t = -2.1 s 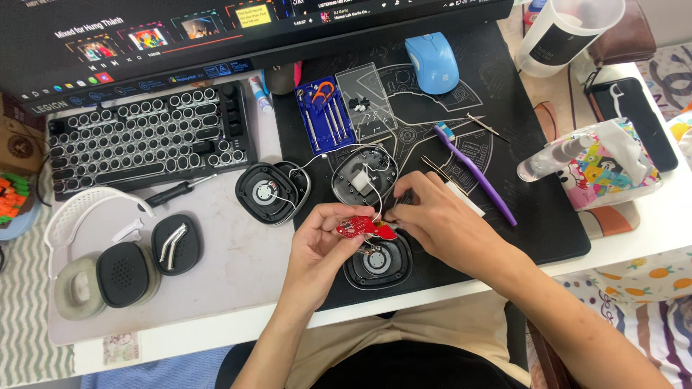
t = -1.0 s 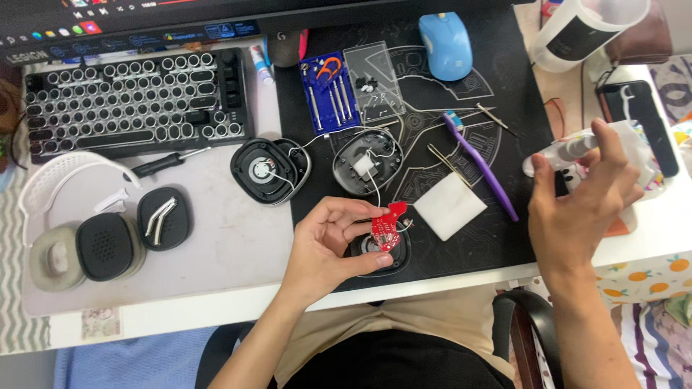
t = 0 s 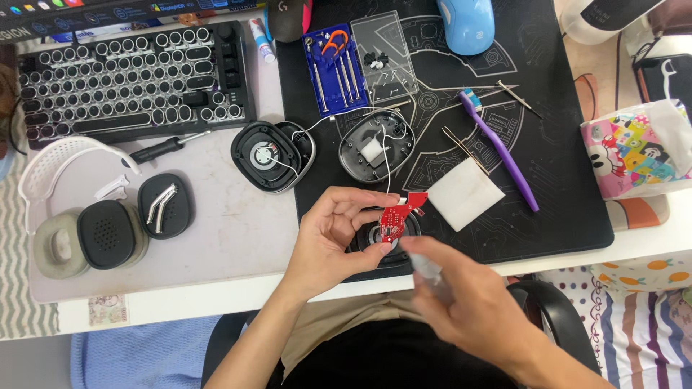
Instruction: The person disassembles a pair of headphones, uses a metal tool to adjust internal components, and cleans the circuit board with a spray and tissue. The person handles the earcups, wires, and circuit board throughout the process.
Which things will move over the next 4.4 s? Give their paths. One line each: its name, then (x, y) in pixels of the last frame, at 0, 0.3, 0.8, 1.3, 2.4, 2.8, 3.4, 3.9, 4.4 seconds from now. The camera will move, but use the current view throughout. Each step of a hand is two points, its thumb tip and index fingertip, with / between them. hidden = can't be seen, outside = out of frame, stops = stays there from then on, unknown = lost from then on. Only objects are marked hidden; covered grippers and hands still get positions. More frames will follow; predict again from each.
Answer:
red circuit board: (397, 217) (396, 217) (399, 215) (396, 213) (389, 219) (386, 218) (382, 215) (376, 227) (381, 226)
clear spray bottle: (430, 272) (558, 236) (601, 168) (582, 143) stops
folded white tissue: (465, 194) (465, 194) (465, 194) (465, 194) (465, 194) (459, 196) (474, 200) (415, 225) (425, 197)
right hand: (418, 283)/(410, 243) (520, 232)/(565, 194) (607, 145)/(614, 131) (625, 149)/(641, 172) (426, 215)/(418, 196) (445, 229)/(476, 189) (458, 224)/(465, 181) (407, 260)/(424, 235) (412, 222)/(427, 215)

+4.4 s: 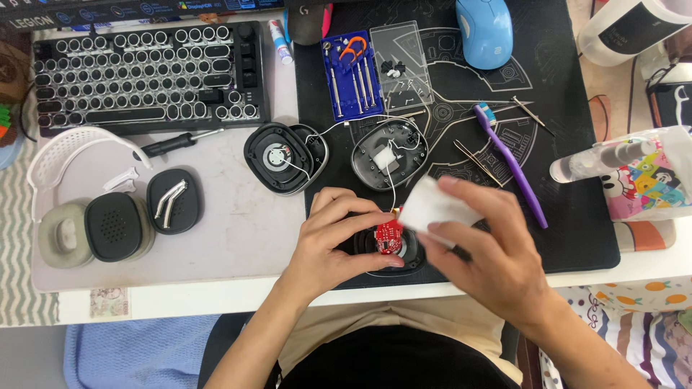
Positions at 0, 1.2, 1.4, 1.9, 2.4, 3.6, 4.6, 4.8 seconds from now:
red circuit board: (389, 236) (381, 238) (376, 227) (398, 217) (387, 229) (383, 232) (388, 221) (385, 227)
folded white tissue: (437, 210) (418, 224) (402, 231) (393, 245) (410, 240) (417, 218) (434, 192) (411, 197)
left hand: (400, 262)/(392, 217) (397, 265)/(384, 217) (393, 262)/(382, 218) (391, 258)/(391, 213) (394, 264)/(390, 213) (393, 263)/(386, 214) (390, 249)/(397, 201) (393, 248)/(390, 203)
right hand: (422, 233)/(438, 228) (396, 245)/(412, 243) (396, 254)/(393, 251) (397, 273)/(385, 262) (414, 267)/(400, 251) (403, 228)/(414, 216) (420, 208)/(407, 191) (392, 214)/(406, 192)

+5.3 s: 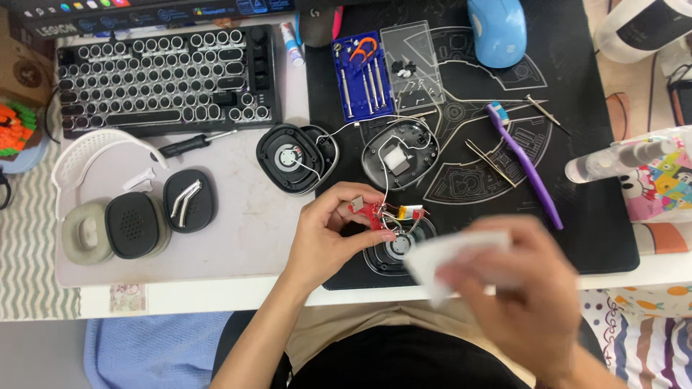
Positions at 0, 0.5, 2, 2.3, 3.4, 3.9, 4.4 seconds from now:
red circuit board: (369, 214) (379, 207) (362, 221) (363, 221) (361, 226) (362, 227) (349, 225)
folded white tissue: (454, 259) (431, 291) (410, 257) (415, 250) (416, 204) (385, 202) (383, 213)
left hand: (392, 238)/(377, 201) (360, 205)/(382, 194) (347, 229)/(360, 217) (347, 230)/(358, 221) (358, 237)/(367, 209) (358, 237)/(370, 203) (355, 237)/(352, 183)
right hand: (443, 271)/(454, 275) (416, 306)/(418, 282) (386, 267)/(381, 246) (388, 259)/(386, 240) (423, 214)/(385, 209) (403, 211)/(378, 220) (407, 208)/(372, 229)

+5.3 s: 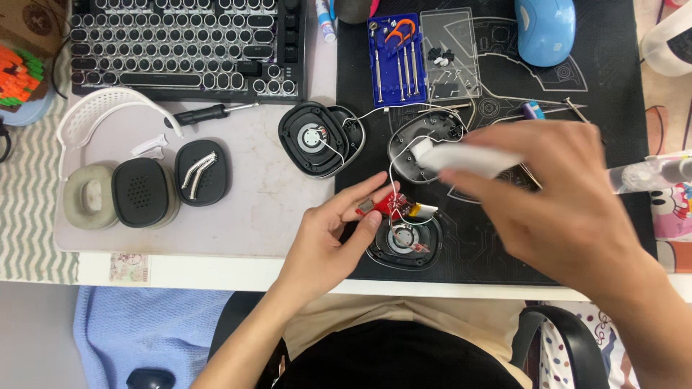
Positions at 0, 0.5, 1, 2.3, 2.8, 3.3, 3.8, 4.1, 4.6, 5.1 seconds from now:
red circuit board: (385, 204) (386, 201) (399, 203) (368, 200) stops
folded white tissue: (467, 160) (504, 187) (513, 200) (513, 200) (502, 202) (499, 199) (618, 96) (613, 72) (593, 93) (593, 93)
left hand: (379, 216)/(385, 173) (381, 206)/(396, 197) (382, 203)/(390, 200) (348, 195)/(357, 168) (347, 176)/(354, 162) (324, 165)/(339, 151) (305, 224)/(294, 223) (310, 218)/(300, 215) (304, 211)/(300, 214) (303, 209)/(301, 213)
right hand: (470, 176)/(446, 175) (481, 208)/(490, 182) (441, 218)/(434, 198) (422, 278)/(415, 276) (518, 195)/(518, 180) (494, 234)/(503, 221) (622, 119)/(630, 125) (594, 97)/(601, 98) (490, 151)/(488, 142) (465, 150)/(458, 129)

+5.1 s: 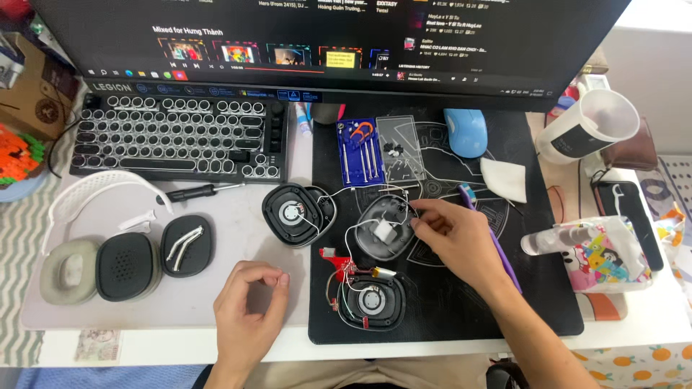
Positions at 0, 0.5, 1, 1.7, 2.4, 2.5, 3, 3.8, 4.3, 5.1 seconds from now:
grey hollow earcup shell: (386, 227) (376, 239) stops
thin white headphone wire: (360, 225) (360, 225) (360, 225) (362, 239) (361, 238) (360, 238) (359, 238) (351, 236) stops
left hand: (282, 276)/(280, 279) (287, 276)/(282, 270) (302, 283)/(293, 263) (333, 277)/(331, 268) (329, 277)/(318, 273) (328, 272)/(317, 265) (328, 275)/(323, 248) (332, 280)/(327, 263) (326, 277)/(319, 257) (322, 270)/(308, 247)
right hand: (414, 223)/(408, 206) (415, 198)/(405, 191) (419, 190)/(413, 186) (392, 233)/(387, 235) (397, 225)/(392, 228) (395, 227)/(390, 229) (392, 234)/(389, 233) (369, 288)/(368, 278) (377, 274)/(374, 268) (374, 276)/(371, 269)

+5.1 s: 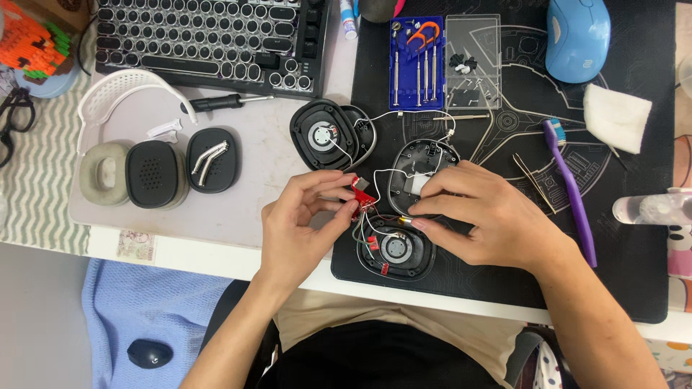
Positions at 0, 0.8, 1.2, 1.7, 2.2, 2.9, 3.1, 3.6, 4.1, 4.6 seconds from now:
red circuit board: (362, 199) (363, 200) (360, 199) (372, 195) (372, 195) (390, 191) (405, 202) (427, 214) (433, 209) (433, 209)
small silver and yellow battery: (409, 219) (404, 226) (404, 212) (410, 189) (414, 194) (435, 183) (453, 185) (462, 166) (457, 164) (455, 161)
thin white headphone wire: (393, 171) (393, 171) (393, 171) (393, 171) (393, 171) (393, 171) (393, 171) (393, 171) (418, 164) (421, 149)
left hand: (353, 207)/(339, 178) (352, 209)/(344, 183) (352, 207)/(342, 179) (340, 199)/(339, 171) (349, 207)/(361, 172) (367, 204)/(368, 168) (382, 209)/(381, 166) (403, 224)/(412, 185) (400, 181)/(406, 150) (408, 142)/(403, 143)
right hand: (414, 222)/(412, 214) (410, 230)/(415, 233) (413, 215)/(408, 211) (420, 192)/(412, 193) (414, 200)/(414, 187) (444, 184)/(438, 169) (454, 177)/(444, 168) (458, 174)/(449, 151) (460, 177)/(453, 147) (455, 171)/(448, 152)

